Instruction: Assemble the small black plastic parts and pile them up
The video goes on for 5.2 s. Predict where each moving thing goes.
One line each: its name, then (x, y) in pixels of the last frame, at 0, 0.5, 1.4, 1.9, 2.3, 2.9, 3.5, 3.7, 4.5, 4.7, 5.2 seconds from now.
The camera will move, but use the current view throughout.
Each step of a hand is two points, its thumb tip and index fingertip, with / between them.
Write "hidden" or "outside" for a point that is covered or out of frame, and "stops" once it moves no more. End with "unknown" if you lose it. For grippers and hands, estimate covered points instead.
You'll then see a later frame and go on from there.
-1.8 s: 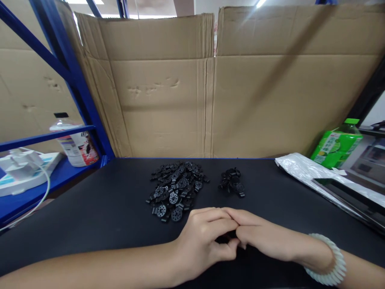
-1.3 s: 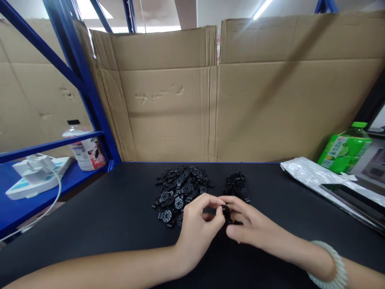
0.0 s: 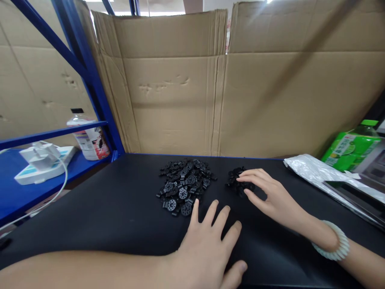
small black plastic part: hidden hidden (233, 214) (235, 215) (239, 217) (237, 220) (234, 221) (233, 219) (238, 215) (232, 210) (250, 186)
left hand: (247, 269)/(243, 226) (242, 261)/(247, 252) (235, 221)/(242, 210) (234, 221)/(243, 211) (236, 223)/(244, 214) (236, 225)/(244, 220) (234, 221)/(241, 223) (234, 219)/(241, 222) (228, 209)/(237, 205) (222, 201)/(232, 196) (228, 210)/(238, 208)
right hand: (247, 189)/(237, 182) (244, 195)/(235, 190) (239, 205)/(230, 196) (241, 225)/(220, 206) (243, 228)/(218, 203) (241, 226)/(217, 202) (239, 227)/(217, 196) (241, 227)/(217, 195) (241, 230)/(218, 196) (239, 224)/(219, 188) (249, 192)/(238, 177)

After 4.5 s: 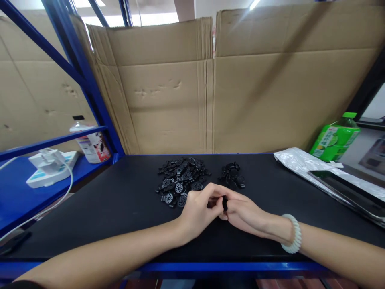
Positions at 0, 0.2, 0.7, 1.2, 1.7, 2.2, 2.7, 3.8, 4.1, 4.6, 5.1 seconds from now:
small black plastic part: (225, 203) (220, 199) (237, 178) hidden hidden hidden hidden hidden hidden hidden hidden
left hand: (218, 199)/(224, 195) (212, 192)/(220, 188) (217, 199)/(225, 197) (231, 233)/(227, 207) (224, 219)/(222, 215) (231, 218)/(236, 209) (233, 219)/(231, 205) (224, 206)/(232, 198) (229, 213)/(233, 201) (231, 214)/(234, 204) (234, 219)/(235, 211)
right hand: (227, 215)/(208, 188) (226, 210)/(210, 181) (237, 184)/(227, 171) (238, 182)/(221, 178) (233, 191)/(222, 189) (231, 184)/(225, 192) (229, 203)/(222, 199) (227, 214)/(216, 202) (226, 215)/(218, 204) (226, 215)/(215, 202) (231, 221)/(212, 203)

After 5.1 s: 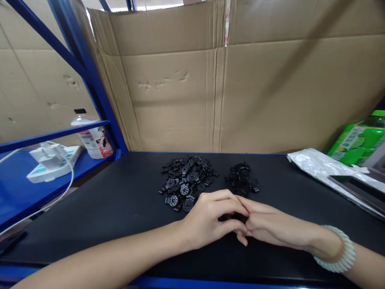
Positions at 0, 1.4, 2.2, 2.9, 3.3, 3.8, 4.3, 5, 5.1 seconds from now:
small black plastic part: (239, 218) (238, 222) (245, 187) hidden hidden hidden hidden hidden hidden
small black plastic part: hidden hidden hidden hidden (231, 201) (238, 207) (239, 219) (241, 229) (241, 229)
left hand: (251, 231)/(251, 221) (248, 231)/(250, 223) (221, 198)/(228, 197) (213, 203)/(220, 204) (235, 208)/(237, 196) (241, 215)/(240, 202) (248, 230)/(249, 216) (251, 239)/(252, 229) (250, 238)/(251, 229)
right hand: (246, 232)/(222, 209) (244, 233)/(233, 218) (248, 194)/(236, 178) (255, 180)/(242, 174) (236, 216)/(226, 201) (238, 210)/(237, 209) (247, 232)/(230, 216) (255, 240)/(236, 232) (254, 241)/(236, 232)

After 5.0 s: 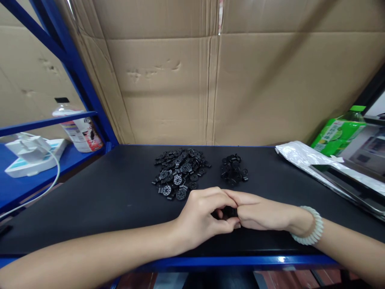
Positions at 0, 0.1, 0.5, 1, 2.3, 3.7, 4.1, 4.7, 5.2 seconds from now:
small black plastic part: (229, 212) (229, 212) (231, 201) (240, 166) hidden hidden hidden hidden hidden
small black plastic part: hidden hidden hidden hidden hidden (227, 205) (224, 185) hidden hidden
left hand: (238, 220)/(239, 211) (237, 220)/(238, 211) (222, 197)/(230, 194) (221, 206)/(232, 212) (226, 212)/(234, 205) (228, 208)/(235, 204) (215, 190)/(224, 182) (227, 223)/(225, 204) (236, 242)/(238, 216)
right hand: (241, 221)/(225, 214) (240, 221)/(224, 214) (236, 212)/(213, 192) (246, 172)/(237, 161) (233, 182)/(227, 182) (234, 215)/(220, 209) (233, 195)/(222, 180) (238, 171)/(230, 162) (229, 186)/(220, 184)

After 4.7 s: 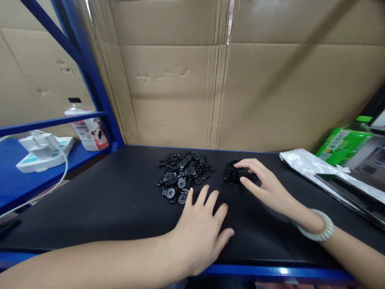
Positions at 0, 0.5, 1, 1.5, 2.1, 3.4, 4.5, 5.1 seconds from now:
small black plastic part: hidden hidden (219, 208) (222, 192) (232, 212) (237, 211) hidden hidden
left hand: (231, 230)/(229, 211) (241, 250)/(242, 224) (215, 213)/(225, 207) (230, 200)/(223, 187) (243, 223)/(243, 209) (228, 209)/(236, 203) (180, 222)/(188, 168) (193, 201)/(188, 155)
right hand: (243, 177)/(235, 168) (234, 192)/(225, 189) (223, 209)/(223, 212) (225, 200)/(223, 196) (238, 223)/(227, 210) (239, 221)/(225, 205) (246, 177)/(237, 170) (241, 182)/(232, 179)

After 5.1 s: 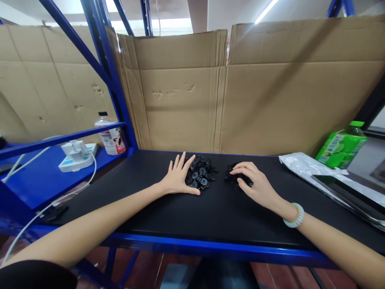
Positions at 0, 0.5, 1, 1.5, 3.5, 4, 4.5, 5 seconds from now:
left hand: (199, 195)/(194, 157) (209, 187)/(213, 182) (230, 196)/(236, 187) (235, 207)/(236, 194) unknown
right hand: (240, 178)/(232, 176) (237, 181)/(229, 181) (230, 196)/(222, 192) (234, 205)/(220, 195) (244, 171)/(238, 164) (243, 172)/(237, 167) (242, 175)/(235, 171) (236, 182)/(230, 181)

